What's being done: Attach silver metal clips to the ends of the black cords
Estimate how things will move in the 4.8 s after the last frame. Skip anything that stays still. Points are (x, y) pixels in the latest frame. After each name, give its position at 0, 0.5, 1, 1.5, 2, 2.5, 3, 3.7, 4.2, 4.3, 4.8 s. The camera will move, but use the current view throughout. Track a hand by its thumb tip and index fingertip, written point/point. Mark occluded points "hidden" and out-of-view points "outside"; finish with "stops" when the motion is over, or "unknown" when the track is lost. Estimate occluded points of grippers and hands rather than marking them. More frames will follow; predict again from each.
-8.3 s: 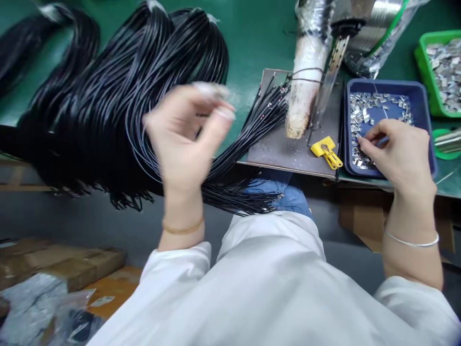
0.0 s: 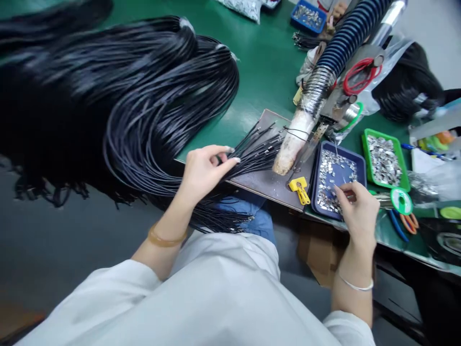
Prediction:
black cord: (225, 157) (238, 187) (264, 204) (270, 197) (269, 199) (266, 200) (266, 194) (266, 190) (269, 187) stops
small silver metal clip: hidden hidden hidden (289, 196) (285, 199) (286, 198) (288, 191) (285, 192) (287, 186) stops
thin silver solder wire: (340, 168) (337, 177) (340, 168) (301, 180) (300, 178) (295, 181) (299, 175) (289, 198) (291, 194) stops
left hand: (238, 160)/(234, 152) (262, 184)/(263, 169) (280, 209)/(281, 217) (286, 206)/(279, 205) (286, 209)/(275, 216) (284, 207)/(280, 205) (282, 193)/(276, 197) (282, 193)/(280, 198) (285, 189)/(285, 191) stops
right hand: (335, 188)/(339, 193) (338, 195)/(340, 199) (332, 192)/(335, 195) (292, 202)/(292, 201) (287, 205)/(286, 202) (287, 203)/(287, 198) (290, 204)/(288, 202) (289, 204)/(291, 204) (289, 199)/(289, 203) stops

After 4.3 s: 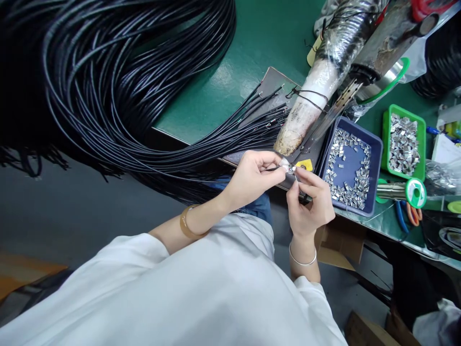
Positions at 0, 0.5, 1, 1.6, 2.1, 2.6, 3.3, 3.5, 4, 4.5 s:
black cord: (270, 168) (268, 168) (268, 168) (270, 170) (271, 169) (270, 168) (268, 174) (268, 172) (269, 170) (269, 178)
left hand: (289, 173)/(289, 174) (287, 170)/(289, 173) (284, 171)/(288, 175) (284, 174)/(287, 177) (287, 173)/(290, 174) (285, 174)/(287, 178) (285, 180)/(285, 181) (285, 177)/(285, 179) (284, 173)/(288, 177) (277, 187)/(284, 178)
right hand: (293, 184)/(294, 187) (290, 183)/(291, 188) (293, 181)/(294, 183) (292, 181)/(294, 183) (291, 179)/(292, 179) (291, 181)/(293, 183) (295, 184)/(298, 186) (294, 182)/(293, 183) (292, 180)/(293, 181) (312, 190)/(318, 186)

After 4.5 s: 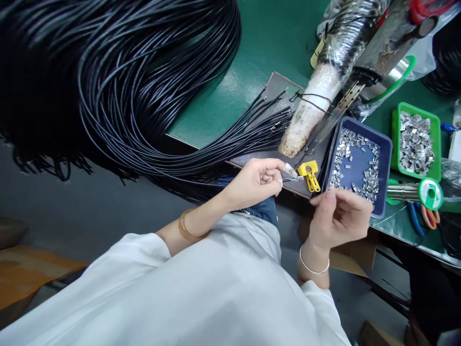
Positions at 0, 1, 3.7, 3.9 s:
right hand: (318, 190)/(324, 186) (329, 193)/(343, 179) unknown

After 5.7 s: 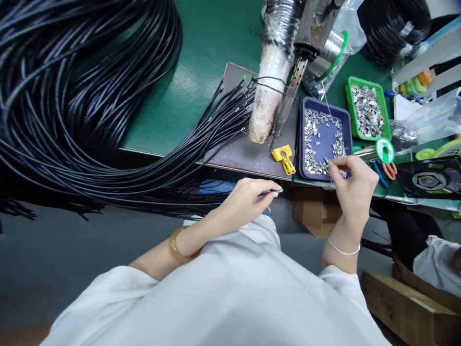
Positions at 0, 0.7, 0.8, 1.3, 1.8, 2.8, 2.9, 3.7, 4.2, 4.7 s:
black cord: hidden (255, 172) (253, 171) (252, 176) (253, 178) (248, 164) (249, 163) (250, 157) stops
small silver metal clip: hidden hidden (304, 172) (269, 172) (271, 179) (269, 160) (269, 160) (271, 155) stops
thin silver solder wire: (328, 111) (328, 121) (321, 123) (284, 137) (280, 143) (276, 165) (275, 165) (274, 159) stops
left hand: (278, 195)/(283, 194) (269, 172)/(267, 177) (270, 172)/(265, 174) (275, 180)/(266, 185) (272, 186)/(269, 184) (268, 165)/(269, 166) (269, 165)/(269, 166) (267, 156)/(268, 158) stops
right hand: (331, 165)/(330, 166) (321, 159)/(326, 162) (307, 166)/(313, 168) (271, 176)/(271, 175) (273, 175)/(272, 176) (276, 169)/(279, 170) (274, 170)/(277, 171) (273, 162)/(274, 163) stops

